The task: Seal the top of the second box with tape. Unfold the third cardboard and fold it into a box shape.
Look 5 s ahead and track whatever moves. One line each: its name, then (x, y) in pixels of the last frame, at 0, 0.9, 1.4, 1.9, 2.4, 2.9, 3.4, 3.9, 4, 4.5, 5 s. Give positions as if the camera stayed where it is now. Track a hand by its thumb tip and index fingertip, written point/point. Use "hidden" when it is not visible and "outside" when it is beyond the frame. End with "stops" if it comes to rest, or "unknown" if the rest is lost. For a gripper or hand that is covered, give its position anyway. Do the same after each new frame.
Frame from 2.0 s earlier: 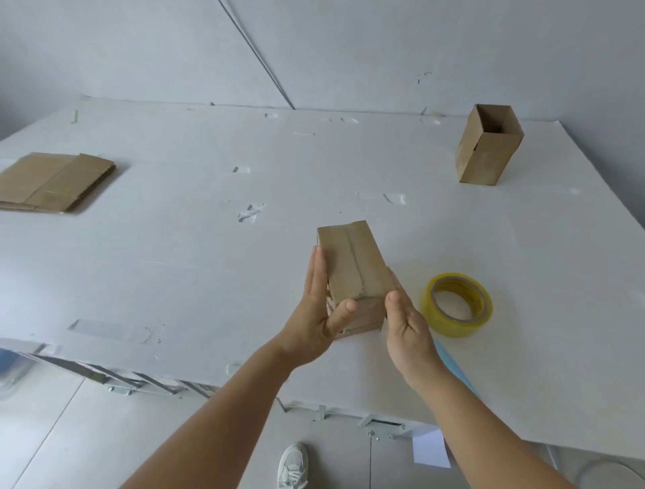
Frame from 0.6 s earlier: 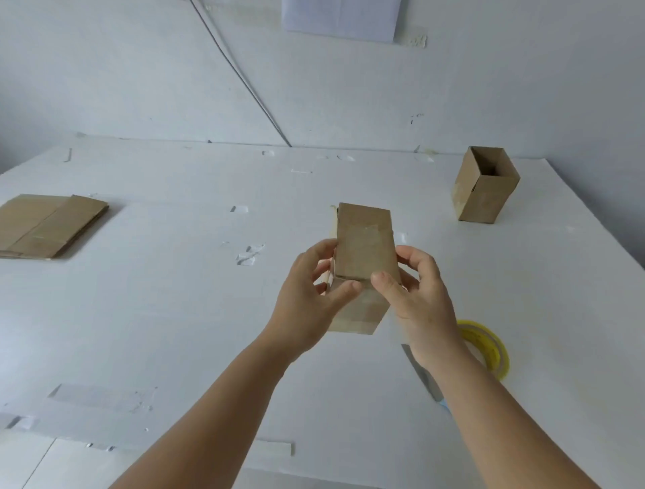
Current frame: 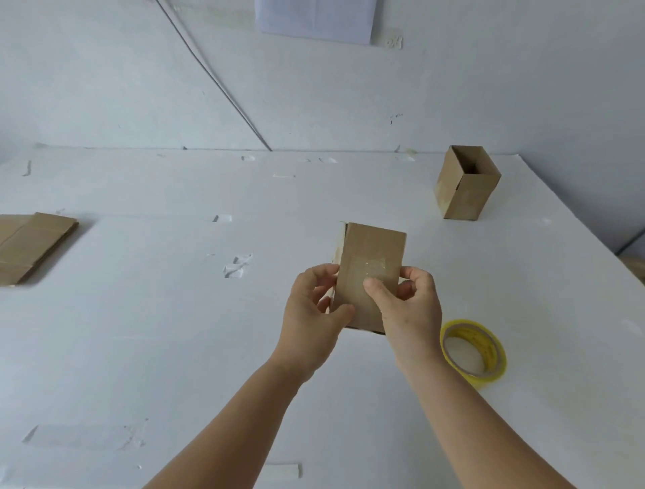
small brown cardboard box: (368, 277) (398, 221) (420, 193) (427, 183) stops
left hand: (348, 311)/(343, 271) (374, 243)/(378, 233) (403, 210)/(408, 204) (405, 199)/(412, 188) (403, 215)/(401, 190) (340, 257)/(340, 231) (123, 355)/(121, 308) outside outside outside outside
right hand: (367, 275)/(392, 269) (416, 252)/(419, 223) (440, 215)/(443, 200) (441, 215)/(447, 189) (435, 214)/(450, 194) (368, 254)/(370, 231) (162, 339)/(175, 296) outside outside outside outside/(28, 242)

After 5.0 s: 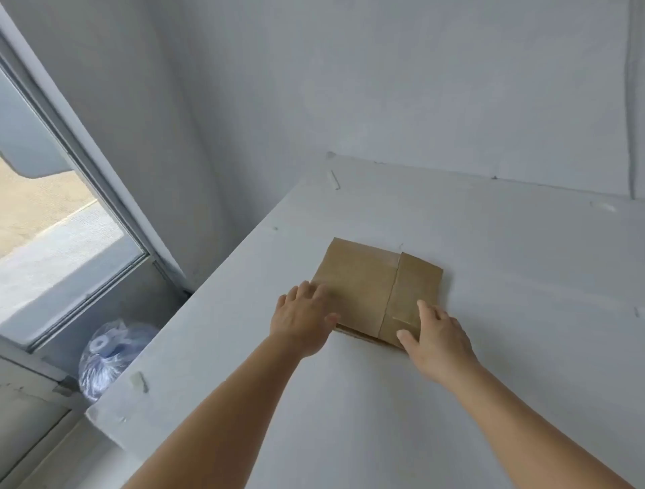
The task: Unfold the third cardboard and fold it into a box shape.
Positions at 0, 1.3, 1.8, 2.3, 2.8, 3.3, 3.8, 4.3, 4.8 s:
foldable brown cardboard carton: (375, 291) outside hidden hidden hidden hidden outside outside outside
left hand: (336, 309)/(327, 281) outside unknown
right hand: (400, 325)/(422, 297) outside unknown

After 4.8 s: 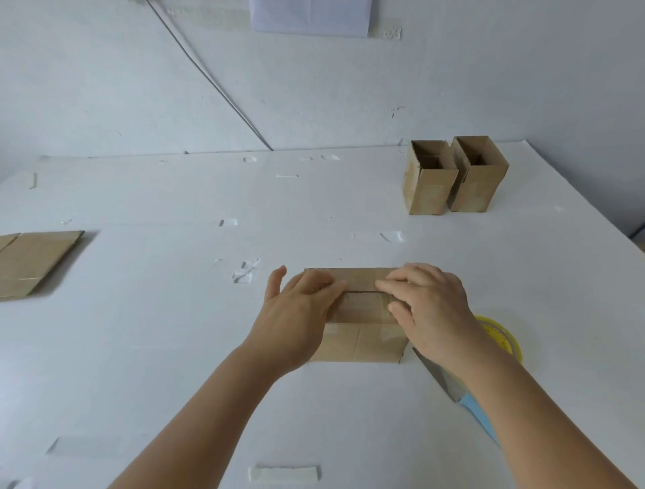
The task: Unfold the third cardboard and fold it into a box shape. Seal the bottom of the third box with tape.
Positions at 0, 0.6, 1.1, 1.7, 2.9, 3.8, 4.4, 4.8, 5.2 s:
foldable brown cardboard carton: (355, 315) (362, 316) (364, 319) (361, 321) (341, 323) stops
yellow tape roll: (496, 341) (496, 341) (483, 341) (409, 233) (369, 241) stops
left hand: (322, 295)/(345, 272) (372, 313)/(374, 273) (372, 313)/(376, 274) (360, 308)/(364, 265) (334, 252)/(336, 249) (319, 259)/(310, 241) (331, 259)/(332, 263) (325, 259)/(333, 267) (337, 267)/(344, 256)
right hand: (393, 297)/(375, 281) (442, 314)/(440, 297) (502, 373)/(479, 358) (401, 266)/(400, 255) (346, 275)/(358, 268) (346, 270)/(363, 276) (348, 274)/(358, 275) (342, 275)/(359, 279) (345, 271)/(358, 267)

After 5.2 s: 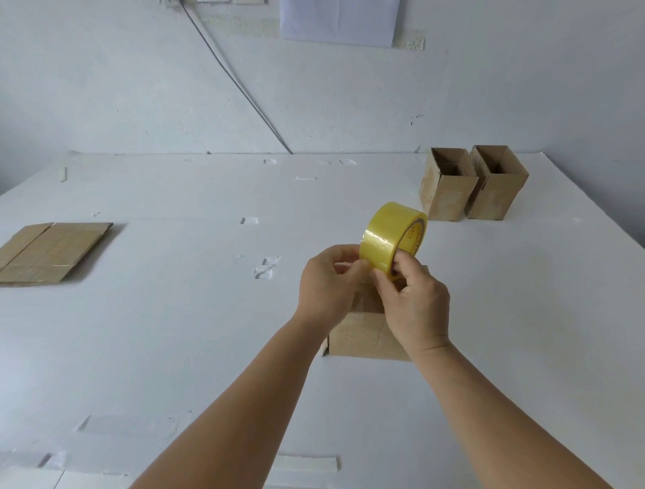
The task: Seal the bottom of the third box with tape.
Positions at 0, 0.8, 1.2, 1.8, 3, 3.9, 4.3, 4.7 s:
yellow tape roll: (392, 240) (387, 228) (389, 232) (406, 222) (398, 239) (404, 245) stops
left hand: (364, 264)/(371, 254) (363, 222)/(375, 214) (357, 208)/(383, 215) (380, 222)/(378, 195) (363, 239)/(367, 220) (369, 246)/(382, 242) (370, 243)/(379, 235) (369, 241)/(379, 229)
right hand: (372, 268)/(383, 265) (388, 234)/(420, 220) (399, 231)/(383, 213) (387, 244)/(394, 224) (374, 257)/(386, 241) (379, 263)/(393, 250) (380, 259)/(394, 245) (379, 257)/(394, 244)

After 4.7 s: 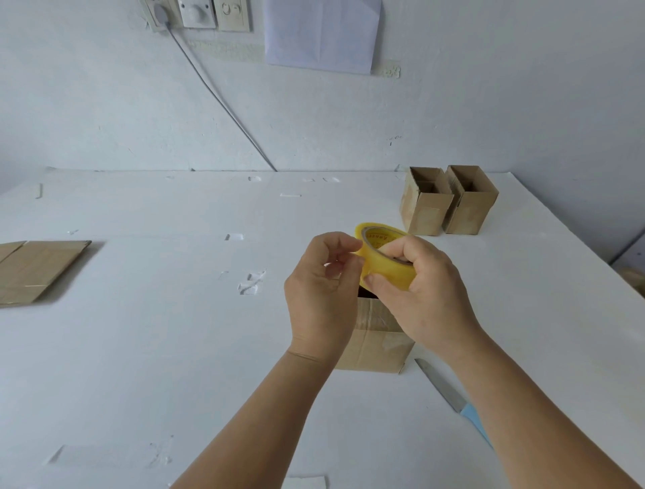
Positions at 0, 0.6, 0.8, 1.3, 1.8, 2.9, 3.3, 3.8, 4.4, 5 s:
yellow tape roll: (387, 257) (384, 258) (387, 258) (386, 252) (390, 247) (376, 246) (373, 275) (362, 271) stops
left hand: (353, 257)/(362, 246) (358, 258)/(352, 234) (361, 259)/(363, 242) (358, 241)/(365, 252) (352, 236)/(357, 245) (336, 249)/(340, 260) (331, 277)/(332, 283) (309, 286)/(307, 291) (295, 276)/(290, 285) (290, 287)/(289, 293)
right hand: (363, 272)/(376, 259) (365, 275)/(377, 264) (366, 274)/(377, 263) (370, 272)/(380, 259) (365, 258)/(378, 247) (365, 311)/(422, 235) (384, 283)/(399, 245) (373, 280)/(386, 263) (380, 275)/(385, 269) (381, 282)/(382, 274)

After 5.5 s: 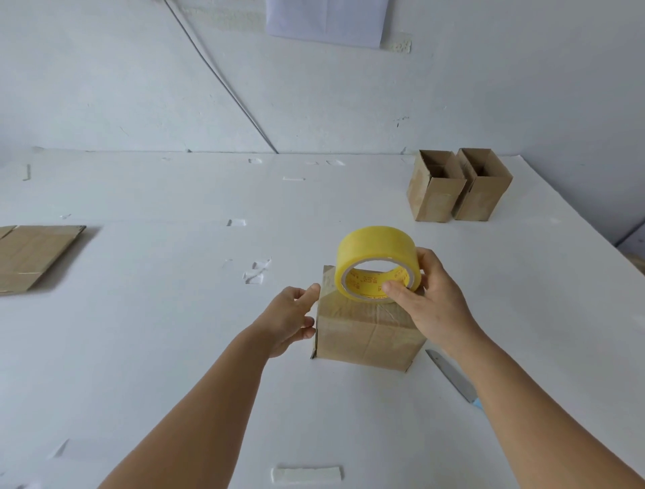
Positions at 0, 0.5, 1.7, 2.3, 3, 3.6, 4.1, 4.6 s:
yellow tape roll: (377, 263) (377, 263) (485, 298) (469, 312) (458, 315) (469, 317) (464, 298) (467, 291)
left hand: (321, 284)/(319, 303) (364, 320)/(346, 274) (368, 328)/(347, 248) (382, 327)/(361, 249) (434, 336)/(432, 263) (450, 333)/(416, 270) (447, 311)/(457, 305) (438, 296)/(446, 295)
right hand: (381, 280)/(394, 261) (381, 280)/(392, 262) (476, 271)/(468, 264) (460, 287)/(455, 286) (462, 283)/(449, 294) (440, 300)/(451, 301) (446, 286)/(454, 286) (459, 318)/(500, 299)

